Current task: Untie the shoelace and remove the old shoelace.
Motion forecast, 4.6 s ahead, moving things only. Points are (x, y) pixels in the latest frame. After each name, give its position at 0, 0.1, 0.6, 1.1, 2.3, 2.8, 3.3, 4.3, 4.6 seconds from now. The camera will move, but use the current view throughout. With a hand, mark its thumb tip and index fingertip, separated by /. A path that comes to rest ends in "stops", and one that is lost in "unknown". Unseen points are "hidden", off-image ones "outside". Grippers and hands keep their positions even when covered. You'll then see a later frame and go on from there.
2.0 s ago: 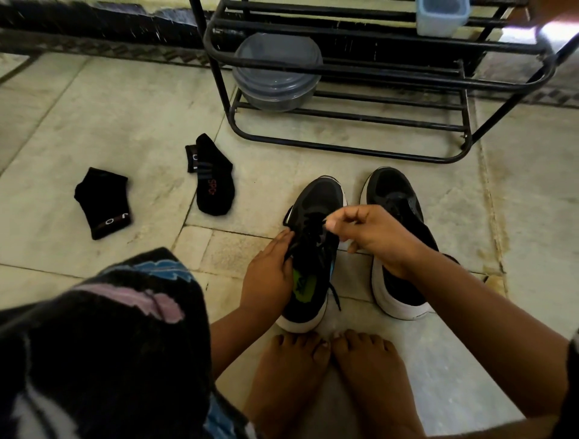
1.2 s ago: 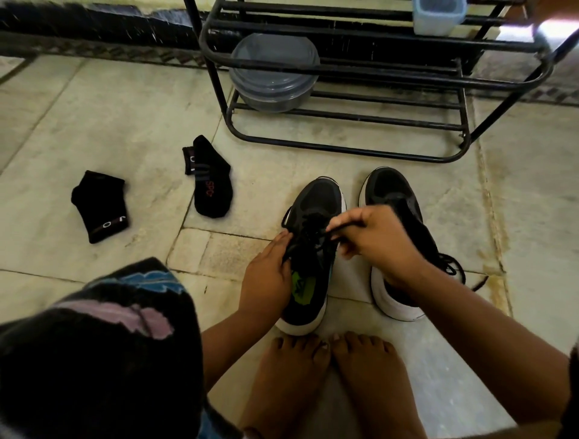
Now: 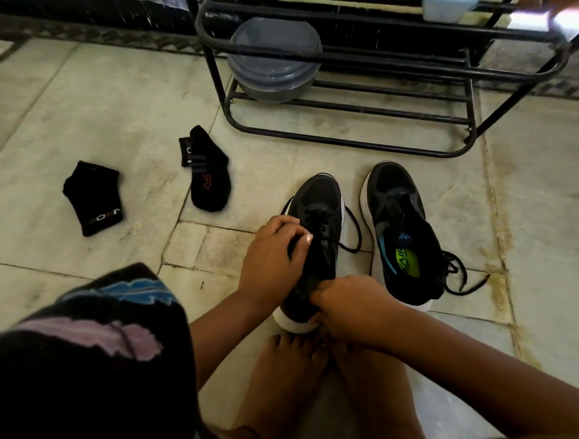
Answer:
black shoelace: (318, 232) (318, 231) (323, 232) (321, 230) (306, 223) (319, 230) (319, 230) (314, 231) (315, 233)
left hand: (307, 234)/(305, 232) (304, 232)/(304, 235) (314, 233)/(314, 238) (310, 205)/(314, 229) (269, 199)/(283, 209) (313, 238)/(300, 201) (288, 239)/(291, 219) (294, 249)/(295, 225) (298, 251)/(296, 225)
right hand: (312, 308)/(305, 295) (314, 307)/(306, 295) (316, 310)/(307, 299) (313, 306)/(305, 296) (318, 311)/(309, 300) (305, 298)/(305, 280) (324, 252)/(336, 268) (314, 269)/(309, 237) (317, 272)/(306, 248)

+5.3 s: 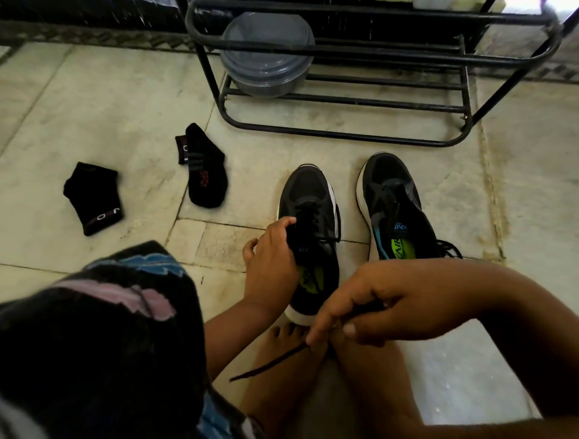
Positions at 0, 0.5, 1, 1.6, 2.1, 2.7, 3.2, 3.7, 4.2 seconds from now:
black shoelace: (317, 253) (311, 235) (308, 227) (314, 228) (337, 207) (327, 228) (315, 222) (313, 220) (287, 220)
left hand: (287, 246)/(290, 220) (300, 244)/(292, 217) (291, 240)/(292, 220) (287, 249)/(289, 223) (287, 246)/(289, 223) (297, 248)/(297, 221) (308, 227)/(303, 230) (311, 210)/(313, 230) (253, 177)/(255, 203)
right hand: (343, 323)/(311, 338) (318, 249)/(320, 242) (308, 244)/(302, 210) (316, 223)/(314, 241) (384, 160)/(379, 172) (341, 223)/(347, 212) (294, 308)/(291, 282) (297, 302)/(301, 285) (295, 299)/(303, 286)

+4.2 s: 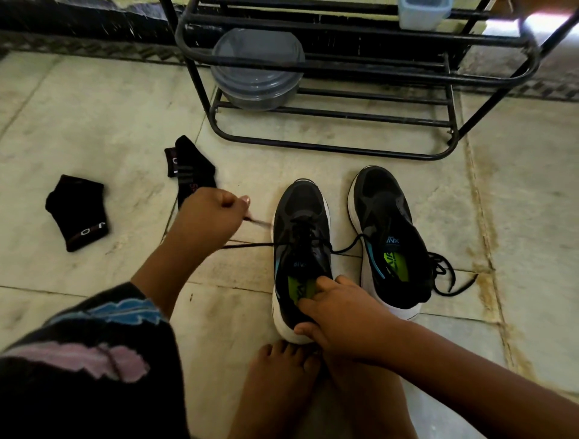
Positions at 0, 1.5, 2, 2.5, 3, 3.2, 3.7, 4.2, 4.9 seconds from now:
black sneaker with white sole: (302, 260) (301, 260) (301, 259) (303, 259) (305, 261) (306, 260) (310, 260) (312, 260) (320, 257)
black shoelace: (279, 235) (301, 236) (304, 254) (303, 235) (307, 236) (309, 235) (311, 235) (318, 233) (344, 219)
left hand: (244, 192)/(245, 218) (284, 251)/(279, 239) (307, 280)/(299, 287) (301, 250)/(290, 223) (286, 265)/(296, 235) (285, 266)/(297, 234) (284, 268)/(298, 234) (284, 271)/(298, 235) (289, 268)/(302, 236)
right hand: (288, 317)/(295, 303) (313, 268)/(320, 219) (313, 312)/(327, 317) (309, 234)/(303, 225) (313, 238)/(313, 240) (313, 236)/(319, 239) (311, 239)/(310, 234) (327, 222)/(343, 246) (400, 159)/(407, 201)

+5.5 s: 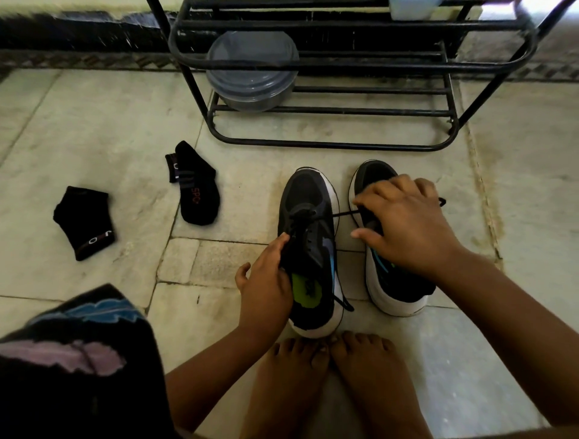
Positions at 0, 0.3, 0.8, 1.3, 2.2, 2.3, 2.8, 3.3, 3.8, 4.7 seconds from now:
black shoelace: (329, 217) (316, 223) (313, 229) (299, 230) (296, 230) (298, 227) (291, 234) (281, 222) (274, 211) (301, 228)
left hand: (280, 266)/(285, 232) (293, 264)/(299, 223) (294, 263)/(307, 238) (285, 259)/(282, 254) (292, 241)/(279, 246) (284, 216)/(285, 231) (280, 240)/(284, 240) (247, 214)/(256, 220) (221, 197)/(227, 189) (285, 271)/(272, 235)
right hand: (348, 226)/(349, 199) (317, 265)/(337, 275) (323, 268)/(340, 283) (307, 269)/(335, 282) (318, 268)/(337, 281) (320, 266)/(342, 282) (323, 268)/(345, 285) (324, 268)/(346, 283) (323, 267)/(341, 277) (335, 258)/(316, 211)

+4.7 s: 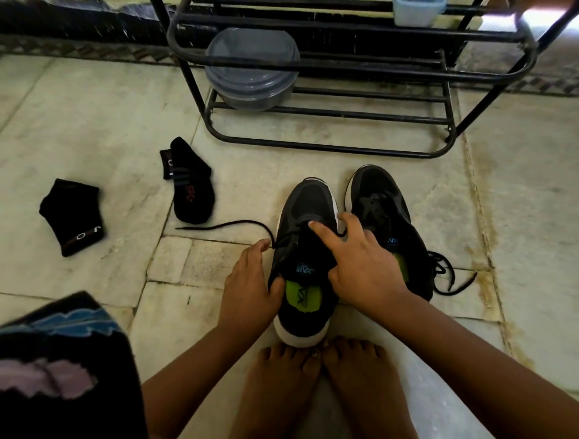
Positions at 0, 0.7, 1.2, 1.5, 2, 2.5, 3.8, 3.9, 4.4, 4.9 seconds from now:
black shoelace: (297, 231) (298, 236) (280, 286) (299, 246) (301, 241) (302, 240) (325, 207) (331, 203) (318, 201) (309, 203)
left hand: (279, 274)/(266, 237) (282, 270)/(277, 244) (311, 355)/(304, 337) (280, 262)/(278, 235) (279, 274)/(276, 242) (275, 273)/(273, 245) (287, 274)/(301, 247) (289, 272)/(301, 247) (286, 276)/(304, 248) (291, 270)/(303, 249)
right hand: (330, 263)/(312, 214) (309, 309)/(296, 294) (283, 255)/(280, 265) (312, 234)/(311, 216) (303, 245)/(302, 221) (300, 251)/(305, 241) (351, 191)/(347, 200) (369, 176)/(363, 184) (353, 207)/(352, 206) (341, 224)/(351, 196)

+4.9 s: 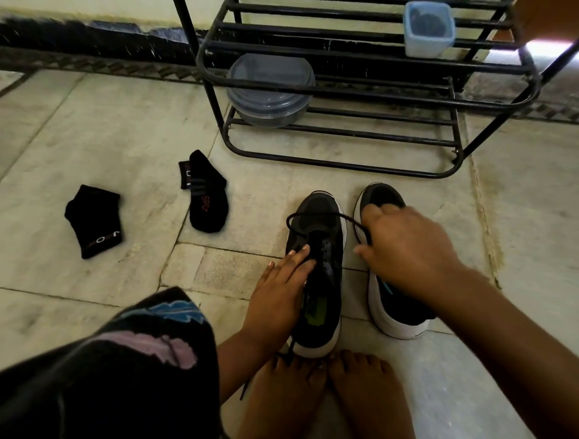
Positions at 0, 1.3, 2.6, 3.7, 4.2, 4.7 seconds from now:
black shoelace: (321, 217) (312, 234) (307, 221) (314, 237) stops
left hand: (301, 281)/(313, 261) (303, 227)/(298, 241) (290, 239)/(288, 223) (303, 264)/(298, 238) (297, 266)/(298, 241) (293, 268)/(295, 242)
right hand: (351, 239)/(362, 212) (326, 299)/(330, 302) (326, 301)/(329, 301) (328, 314)/(326, 281) (331, 274)/(329, 241) (329, 271)/(322, 254)

